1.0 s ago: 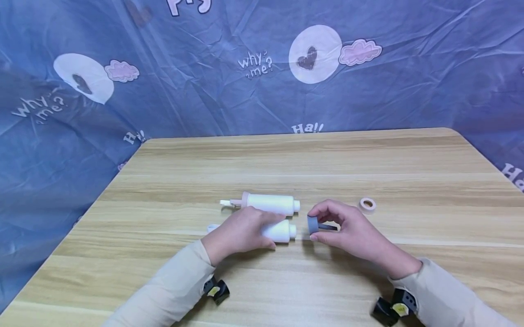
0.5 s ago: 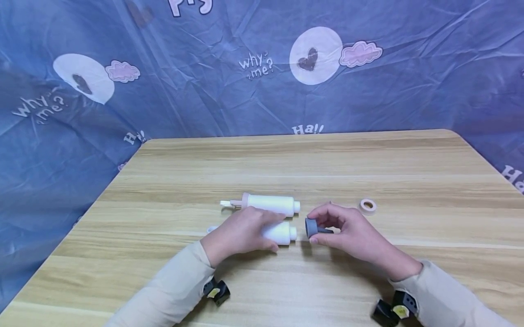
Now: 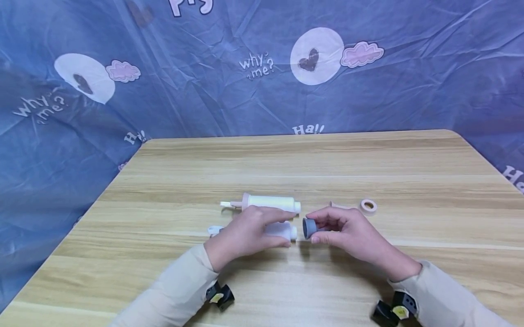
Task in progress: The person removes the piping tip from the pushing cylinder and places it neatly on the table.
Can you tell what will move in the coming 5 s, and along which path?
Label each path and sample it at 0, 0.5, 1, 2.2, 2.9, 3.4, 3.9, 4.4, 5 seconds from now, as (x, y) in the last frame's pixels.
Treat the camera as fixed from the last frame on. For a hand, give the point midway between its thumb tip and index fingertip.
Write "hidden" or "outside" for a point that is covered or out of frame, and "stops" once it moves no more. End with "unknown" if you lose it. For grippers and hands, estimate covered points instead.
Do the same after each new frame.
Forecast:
gray screw ring: (309, 228) (307, 228) (305, 232) (293, 222) (298, 227) stops
gray piping tip: (321, 229) (318, 228) (316, 233) (305, 222) (305, 226) (293, 227) stops
left hand: (300, 232) (310, 233) (312, 237) (298, 225) (303, 230) stops

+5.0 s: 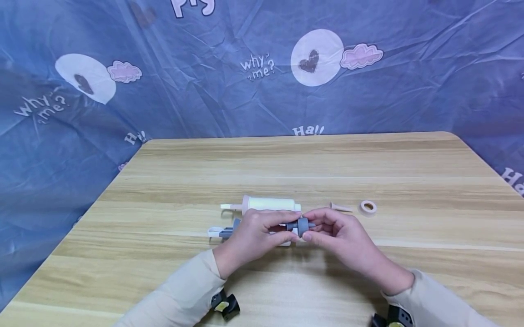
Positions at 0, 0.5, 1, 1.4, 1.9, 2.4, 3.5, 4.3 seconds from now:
gray screw ring: (303, 226) (309, 226) (324, 222) (346, 218) (374, 218) (383, 224) (377, 230) (378, 229)
gray piping tip: (296, 225) (298, 223) (305, 220) (316, 222) (335, 228) (348, 231) (350, 235) hidden
left hand: (306, 229) (308, 228) (313, 227) (323, 230) (343, 232) (357, 236) (359, 238) unknown
right hand: (310, 230) (315, 228) (333, 221) (355, 217) (382, 218) (389, 222) (381, 228) (382, 229)

